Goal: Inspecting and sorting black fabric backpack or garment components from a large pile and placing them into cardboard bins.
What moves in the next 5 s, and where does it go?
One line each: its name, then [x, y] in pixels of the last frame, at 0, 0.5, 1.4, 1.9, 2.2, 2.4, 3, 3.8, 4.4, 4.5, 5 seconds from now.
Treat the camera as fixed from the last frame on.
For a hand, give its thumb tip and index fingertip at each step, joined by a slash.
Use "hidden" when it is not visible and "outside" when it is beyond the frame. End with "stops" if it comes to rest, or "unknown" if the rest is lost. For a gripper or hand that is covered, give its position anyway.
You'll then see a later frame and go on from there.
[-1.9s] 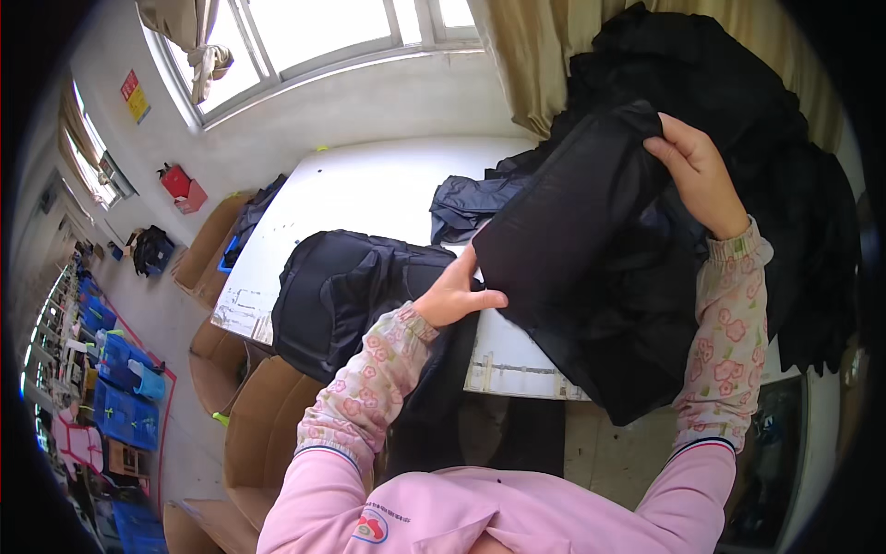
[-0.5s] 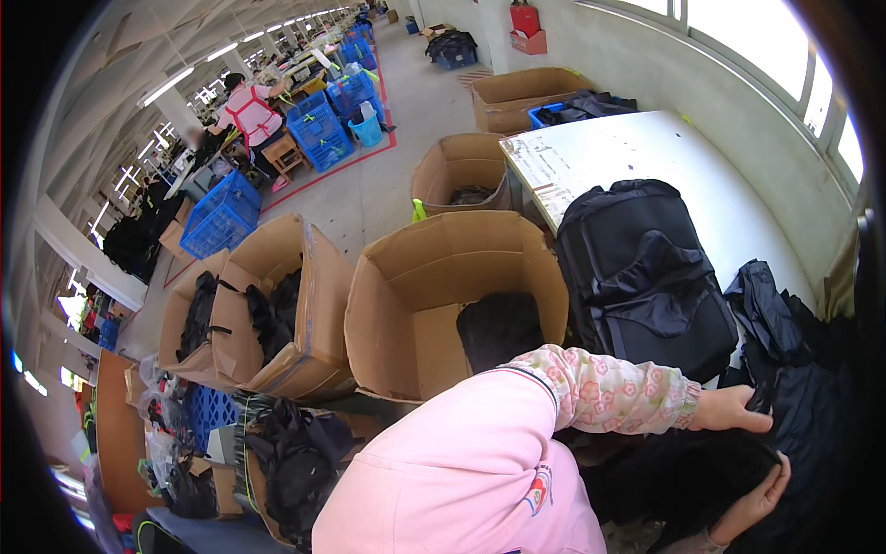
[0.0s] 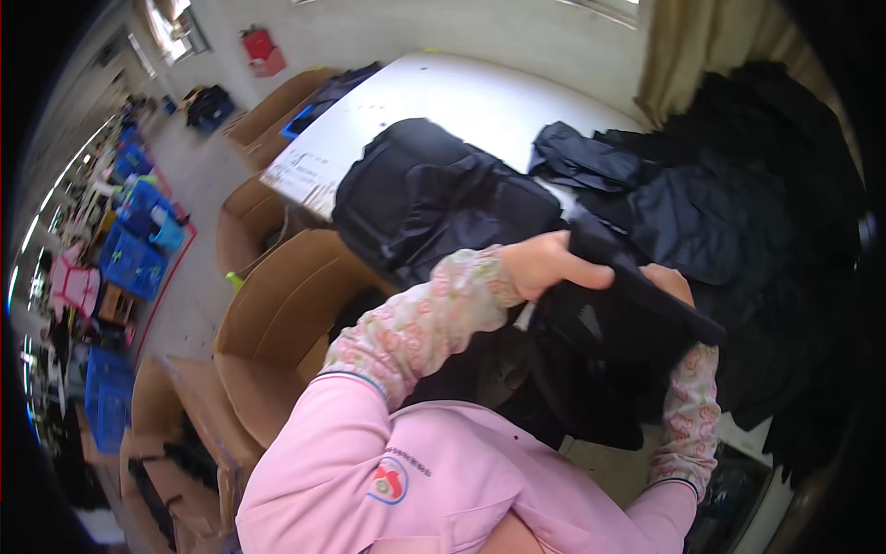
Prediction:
black fabric backpack panel: [609, 325] [600, 356] [671, 255] [686, 259] [584, 244] [582, 289] [716, 281] [697, 289] [497, 74] [501, 99] [451, 217]
left hand: [603, 282]/[621, 278] [655, 250]/[661, 259] [523, 267]/[555, 274] [554, 344]/[594, 326] [583, 257]/[621, 297] [513, 217]/[556, 235] [691, 232]/[730, 164] [603, 71]/[566, 68] [426, 181]/[520, 202] [376, 126]/[419, 116] [370, 204]/[357, 196]
right hand: [640, 272]/[638, 262] [668, 277]/[673, 259] [797, 213]/[782, 201] [818, 230]/[797, 212] [647, 266]/[652, 270] [675, 288]/[685, 292] [717, 244]/[723, 209] [727, 224]/[719, 203] outside [589, 8]/outside [503, 276]/[505, 276]

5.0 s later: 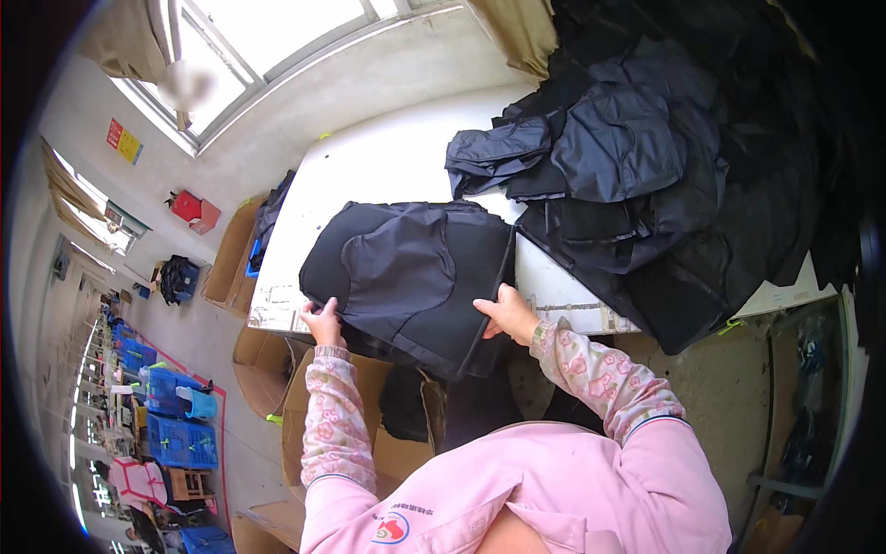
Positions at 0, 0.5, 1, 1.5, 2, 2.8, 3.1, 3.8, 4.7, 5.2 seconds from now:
black fabric backpack panel: [498, 155] [498, 155] [500, 147] [486, 134] [531, 193] [596, 268] [573, 266] [583, 298] [571, 302] [542, 302]
left hand: [344, 301]/[330, 300] [468, 324]/[456, 282] unknown
right hand: [481, 301]/[485, 298] [526, 194]/[526, 205] [525, 156]/[530, 156] [530, 107]/[535, 109] [554, 151]/[560, 172] [593, 142]/[588, 134] [574, 201]/[557, 203] [645, 221]/[638, 199] [576, 262]/[582, 226] [604, 263]/[612, 239]

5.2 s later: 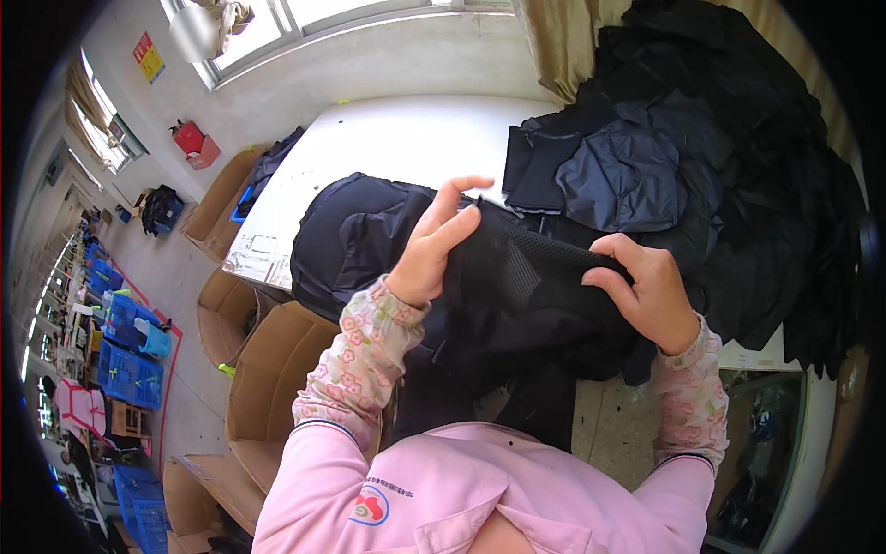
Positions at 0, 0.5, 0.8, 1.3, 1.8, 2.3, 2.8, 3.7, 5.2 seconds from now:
black fabric backpack panel: [533, 291] [619, 252] [620, 211] [531, 286] [616, 220] [559, 216] [622, 200] [387, 252] [392, 260]
black fabric backpack panel: [612, 177] [612, 177] [612, 177] [612, 177] [612, 177] [612, 177] [612, 177] [612, 177] [656, 278]
left hand: [462, 205]/[493, 209] [474, 327]/[484, 315] [530, 299]/[556, 294] [452, 245]/[495, 266] [540, 183]/[531, 126] [517, 136]/[502, 109] [494, 187]/[490, 191] [297, 213]/[283, 206] [573, 371]/[585, 285]
right hand: [590, 276]/[601, 256] [695, 166]/[688, 173] [721, 112]/[693, 114] [614, 251]/[627, 251] [628, 172]/[636, 152] [704, 158]/[704, 143] [578, 79]/[582, 79] [459, 289]/[474, 277] [683, 144]/[679, 146]

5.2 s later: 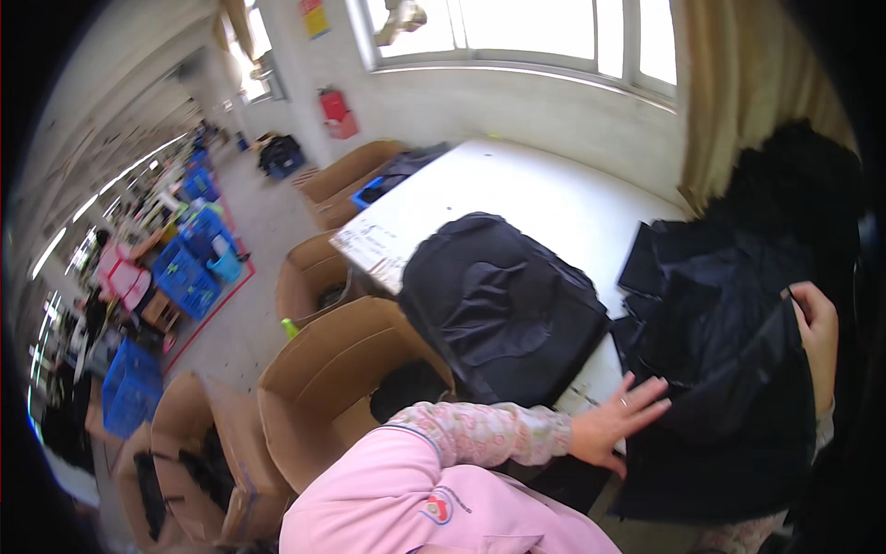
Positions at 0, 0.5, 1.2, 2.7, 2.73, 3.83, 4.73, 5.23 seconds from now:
black fabric backpack panel: [720, 409] [712, 371] [697, 393] [645, 395] [648, 396] [727, 352] [650, 364] [662, 426]
left hand: [618, 467]/[662, 395] [640, 412]/[634, 387] [655, 434]/[666, 386] [633, 372]/[651, 361] [639, 369]/[655, 363] [616, 375]/[646, 390] [591, 331]/[630, 368] [589, 327]/[627, 390]
right hand: [782, 296]/[779, 297] [666, 335]/[672, 305] [651, 427]/[651, 431] [728, 376]/[741, 352] [695, 384]/[711, 359] [824, 312]/[815, 290] [721, 379]/[727, 378] [758, 368]/[761, 369]

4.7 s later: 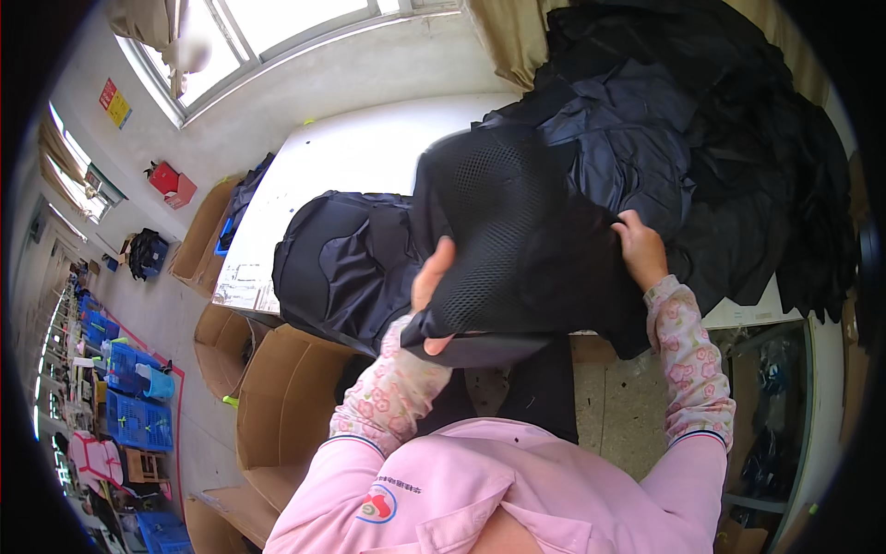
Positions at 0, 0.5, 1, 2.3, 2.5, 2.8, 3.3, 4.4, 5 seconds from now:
black fabric backpack panel: [519, 242] [569, 295] [582, 177] [388, 235] [383, 230] [359, 249] stops
black fabric backpack panel: [581, 168] [581, 168] [581, 168] [581, 168] [581, 168] [581, 168] [581, 168] [598, 173] [514, 220]
left hand: [437, 244]/[490, 257] [426, 241]/[501, 280] [387, 200]/[403, 202] [373, 240]/[364, 208] [422, 314]/[415, 271] unknown
right hand: [623, 221]/[629, 217] [657, 193]/[661, 192] [678, 109]/[654, 97] [440, 319]/[448, 298] [449, 287]/[451, 273] [456, 220]/[471, 210] [470, 182]/[480, 171] [617, 129]/[610, 123] [611, 156]/[622, 132]

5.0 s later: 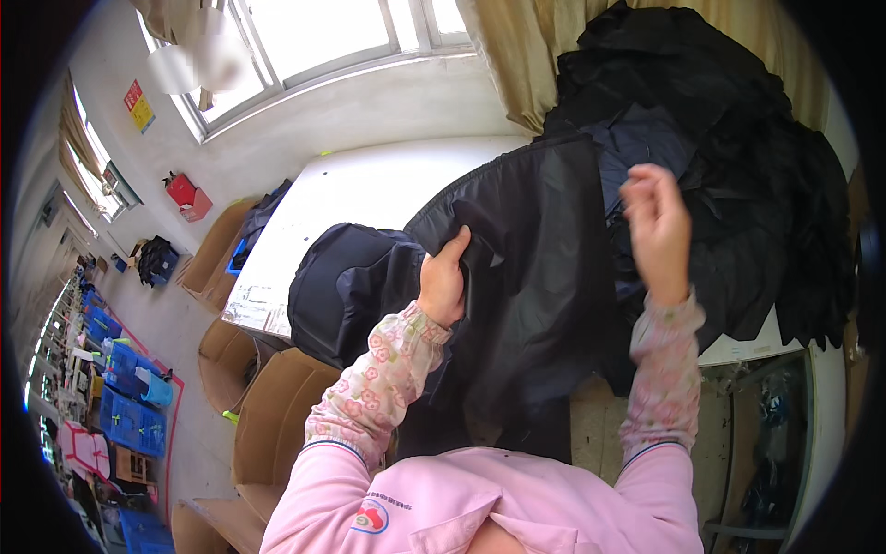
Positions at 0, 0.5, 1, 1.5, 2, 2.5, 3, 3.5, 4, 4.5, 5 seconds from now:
black fabric backpack panel: [519, 263] [496, 274] [487, 287] [500, 297] [549, 345] [520, 327] [528, 318] [577, 255] [536, 261] [522, 289] [369, 271]
left hand: [470, 230]/[481, 223] [462, 250]/[472, 246] [467, 254]/[478, 247] [466, 253]/[489, 249] [522, 396]/[545, 369] [510, 307]/[535, 291] [476, 266]/[490, 252] [513, 382]/[522, 355] [515, 301]/[547, 301] [388, 257]/[399, 259] [279, 199]/[272, 191]
right hand: [614, 202]/[625, 179] [492, 322]/[505, 289] [499, 314]/[503, 294] [491, 341]/[493, 326] [584, 230]/[589, 227] [551, 288]/[557, 251] [575, 292]/[582, 282] [633, 150]/[624, 155] [602, 181]/[597, 183] [652, 243]/[648, 243] [461, 301]/[476, 284]

